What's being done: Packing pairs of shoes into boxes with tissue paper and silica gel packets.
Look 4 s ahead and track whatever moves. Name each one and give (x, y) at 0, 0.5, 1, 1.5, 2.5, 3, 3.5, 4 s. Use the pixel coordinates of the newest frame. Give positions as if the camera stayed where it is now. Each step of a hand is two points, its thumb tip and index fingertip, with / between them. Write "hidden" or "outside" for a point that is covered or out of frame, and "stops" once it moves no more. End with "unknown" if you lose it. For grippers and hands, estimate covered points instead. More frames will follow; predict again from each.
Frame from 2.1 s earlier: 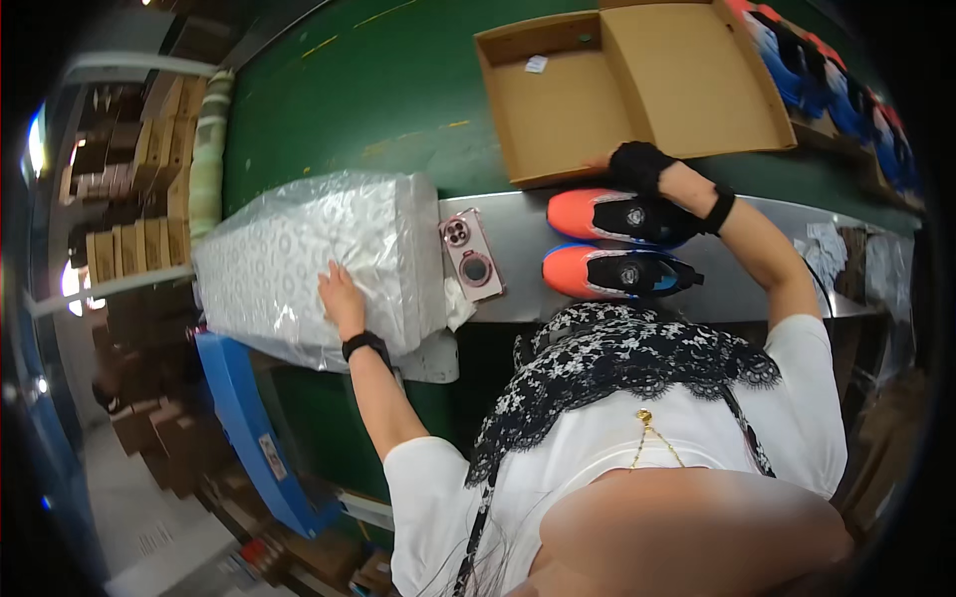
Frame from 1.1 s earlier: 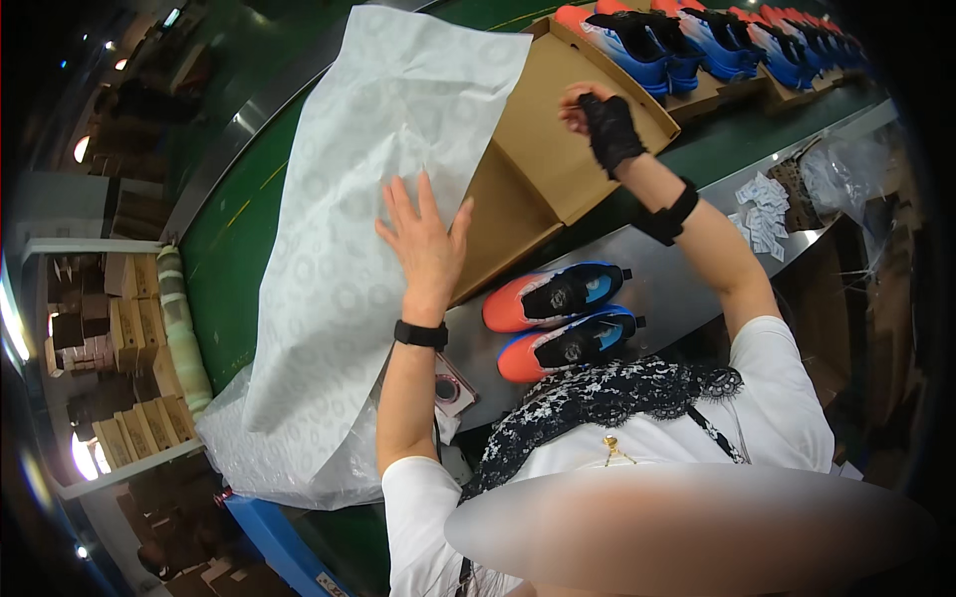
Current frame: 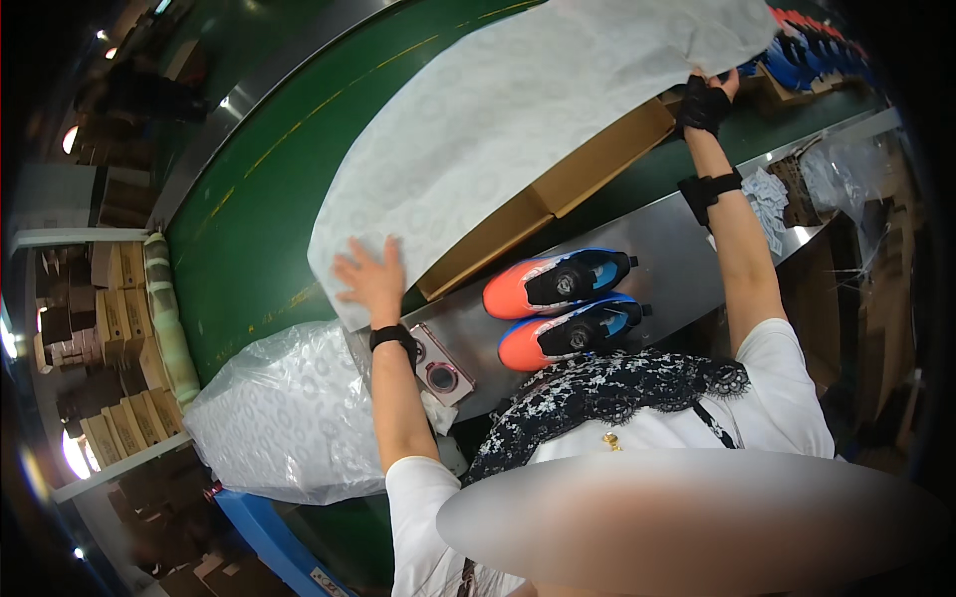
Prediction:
brown cardboard shoebox: (545, 194) (545, 194) (545, 194) (545, 194) (545, 194) (478, 139) (443, 182) (379, 211)
white patterned tissue sheet: (515, 127) (522, 107) (466, 148) (510, 130) (502, 119) (502, 119) hidden hidden
orange and blue sneaker: (568, 334) (564, 334) (463, 126) hidden hidden hidden hidden hidden
orange and blue sneaker: (556, 284) (556, 284) (556, 284) (556, 284) (486, 234) (449, 165) hidden hidden
left hand: (399, 243)/(361, 236) (381, 246)/(383, 248) (329, 279)/(321, 272) (402, 204)/(401, 183) (471, 267)/(466, 262) (439, 198)/(448, 200) (412, 243)/(410, 238) (317, 277)/(347, 242)
right hand: (689, 66)/(726, 66) (605, 337)/(608, 332) (492, 150)/(484, 152) (444, 235)/(438, 217) (575, 217)/(566, 232) (544, 196)/(551, 172) (522, 222)/(497, 208) (526, 134)/(507, 97)

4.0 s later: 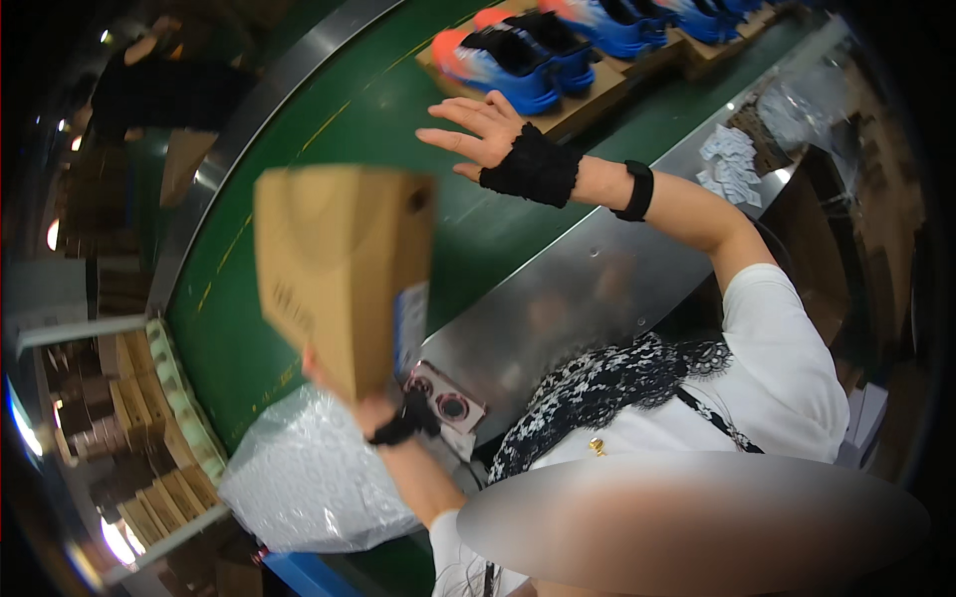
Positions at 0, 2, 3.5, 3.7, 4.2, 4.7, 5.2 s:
brown cardboard shoebox: (568, 110) (455, 161) (486, 167) (492, 157) (460, 187) stops
white patterned tissue sheet: hidden hidden (334, 450) (334, 454) (344, 295) (473, 147) (473, 152)
left hand: (307, 345)/(327, 307) (469, 277)/(454, 261) (341, 452)/(336, 452) (287, 488)/(289, 486) (368, 238)/(348, 211) (388, 282)/(348, 285) (394, 283)/(400, 280)
right hand: (465, 166)/(433, 138) (532, 177)/(538, 111) (499, 257)/(485, 254) (495, 257)/(486, 252) (444, 202)/(445, 158) (658, 22)/(694, 16) (587, 281)/(593, 272)

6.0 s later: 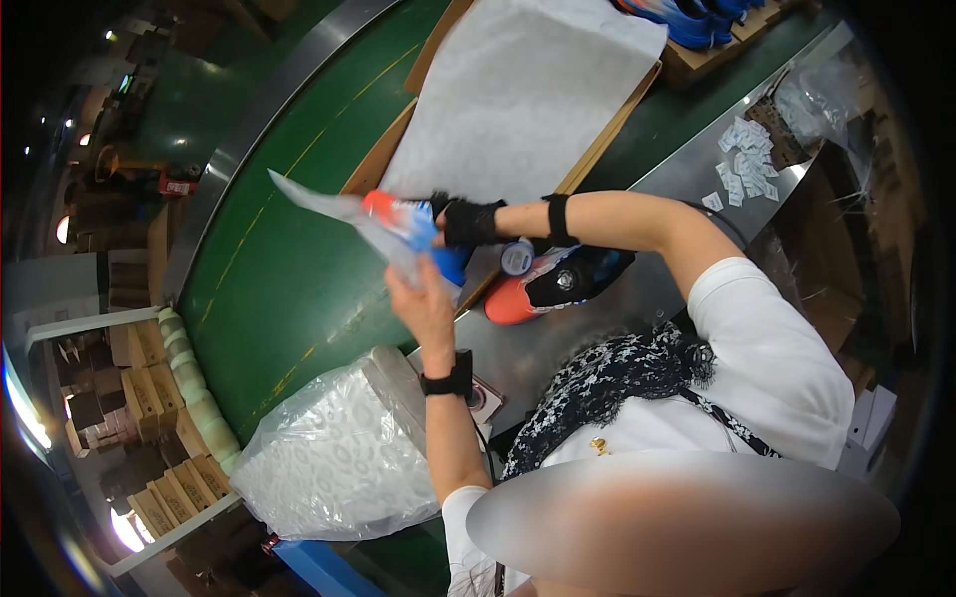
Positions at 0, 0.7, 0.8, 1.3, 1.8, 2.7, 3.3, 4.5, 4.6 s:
brown cardboard shoebox: (500, 187) (500, 187) (500, 187) (500, 187) (450, 159) (404, 227) (326, 531) hidden hidden
orange and blue sneaker: (559, 284) (572, 273) (557, 283) (411, 221) (441, 187) hidden hidden hidden hidden
brown cardboard shoebox: (695, 63) (695, 63) (695, 63) (695, 63) (695, 63) (695, 63) (695, 63) (536, 73) (535, 80)
orange and blue sneaker: (672, 19) (672, 19) (672, 19) (672, 19) (672, 19) (672, 19) (530, 53) (589, 324) (589, 324)
orange and blue sneaker: (687, 3) (687, 3) (687, 3) (687, 3) (687, 3) (687, 3) (572, 20) (576, 276) (576, 276)
left hand: (429, 257)/(409, 249) (556, 303)/(533, 266) (559, 309)/(533, 267) (411, 250)/(404, 241) (426, 232)/(438, 230) (350, 295)/(375, 269) (381, 536)/(373, 522) (549, 250)/(518, 230) (539, 242)/(501, 220)
right hand: (444, 243)/(455, 236) (612, 214)/(613, 209) (603, 237)/(603, 236) (568, 232)/(565, 226) (519, 206)/(519, 175) (479, 161)/(431, 147) (551, 90)/(544, 55) (523, 140)/(513, 118) (521, 150)/(511, 128)

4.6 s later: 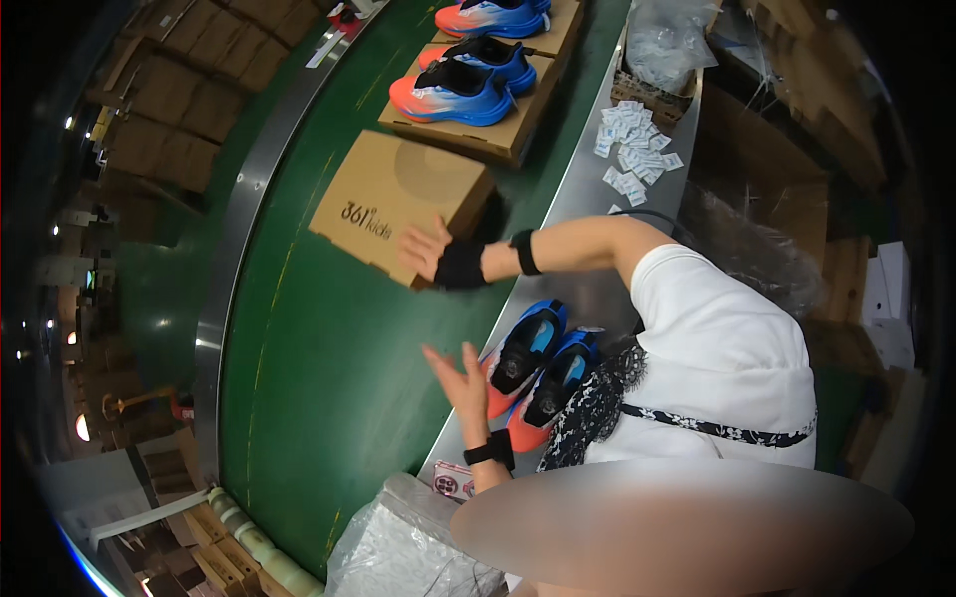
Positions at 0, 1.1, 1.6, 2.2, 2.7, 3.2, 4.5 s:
brown cardboard shoebox: (399, 203) (388, 299) (407, 278) (403, 295) (400, 288) (401, 287) (383, 334)
white silica gel packet: hidden (614, 220) (604, 229) (418, 363) (418, 363) (418, 363) hidden
white patterned tissue sheet: hidden hidden hidden (401, 571) (409, 574) (384, 584) (404, 296)
left hand: (465, 348)/(429, 342) (385, 440)/(388, 435) (405, 398)/(409, 397) (411, 560)/(400, 563) (424, 546)/(418, 551) outside (387, 416)/(392, 408)
right hand: (421, 268)/(404, 254) (487, 208)/(475, 171) (599, 230)/(602, 225) (419, 328)/(406, 326) (464, 335)/(449, 343) (461, 352)/(456, 352) (562, 296)/(552, 285)

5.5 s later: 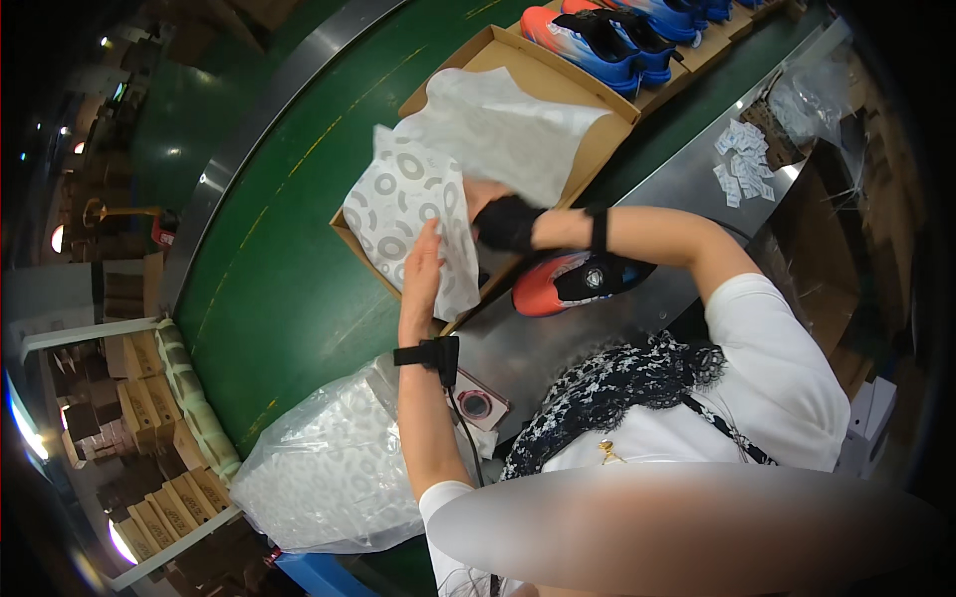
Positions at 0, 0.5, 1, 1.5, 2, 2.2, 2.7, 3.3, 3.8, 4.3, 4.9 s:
brown cardboard shoebox: (485, 172) (485, 172) (468, 184) (415, 197) (449, 204) (447, 200) (292, 482) hidden hidden hidden hidden
orange and blue sneaker: (580, 281) (580, 284) (400, 218) hidden hidden hidden hidden hidden hidden hidden hidden
white patterned tissue sheet: (456, 164) (484, 139) (484, 139) hidden hidden hidden hidden hidden hidden hidden hidden
brown cardboard shoebox: (657, 93) (657, 93) (657, 93) (657, 93) (657, 93) (657, 93) (657, 93) (657, 93) (543, 82) (531, 106) (509, 151)
orange and blue sneaker: (580, 49) (580, 49) (580, 49) (580, 49) (580, 49) (580, 49) (543, 62) (538, 235) (581, 333) stops
orange and blue sneaker: (624, 36) (624, 36) (624, 36) (624, 36) (624, 36) (624, 36) (585, 34) (554, 172) (576, 286) (564, 287) (564, 287)
left hand: (436, 233)/(437, 221) (561, 319)/(534, 269) (385, 236)/(408, 226) (374, 280)/(392, 269) (425, 270)/(438, 279) (403, 272)/(421, 255) (364, 522)/(364, 493) (362, 415)/(353, 398) (565, 270)/(565, 267) (680, 490)/(732, 437) (494, 241)/(469, 215)
right hand: (468, 232)/(458, 201) (613, 246)/(620, 253) (536, 212)/(535, 222) (541, 210)/(514, 183) (545, 229)/(514, 220) (524, 209)/(489, 201) (577, 96)/(577, 60) (592, 245)/(583, 208) (549, 177)/(536, 156) (534, 179)/(516, 155) (560, 201)/(542, 138)

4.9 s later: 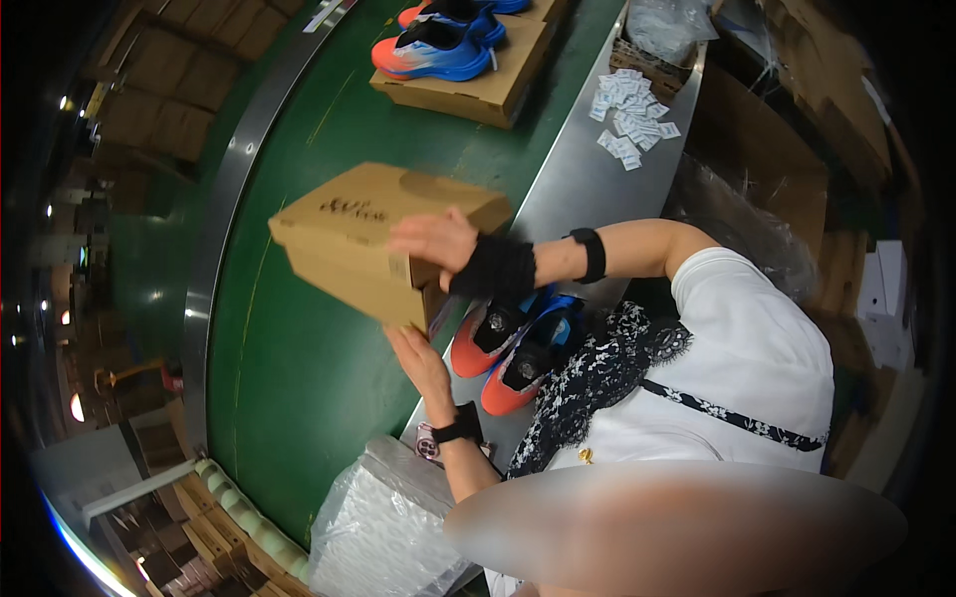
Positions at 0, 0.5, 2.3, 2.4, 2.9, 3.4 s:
brown cardboard shoebox: (388, 239) (371, 267) (400, 254) (400, 254) (387, 269) (342, 328)
white silica gel packet: hidden hidden (542, 151) (464, 186) (385, 355) (385, 355)
white patterned tissue sheet: hidden hidden hidden (385, 528) (382, 541) (323, 448)
left hand: (407, 323)/(385, 304) (380, 342)/(356, 326) (355, 490)/(353, 484) (370, 527)/(365, 527) (395, 529)/(391, 531) (284, 464)/(263, 454)
right hand: (445, 264)/(398, 224) (435, 292)/(394, 277) (553, 153)/(550, 145) (477, 183)/(469, 182) (441, 332)/(432, 338) (425, 417)/(357, 392)

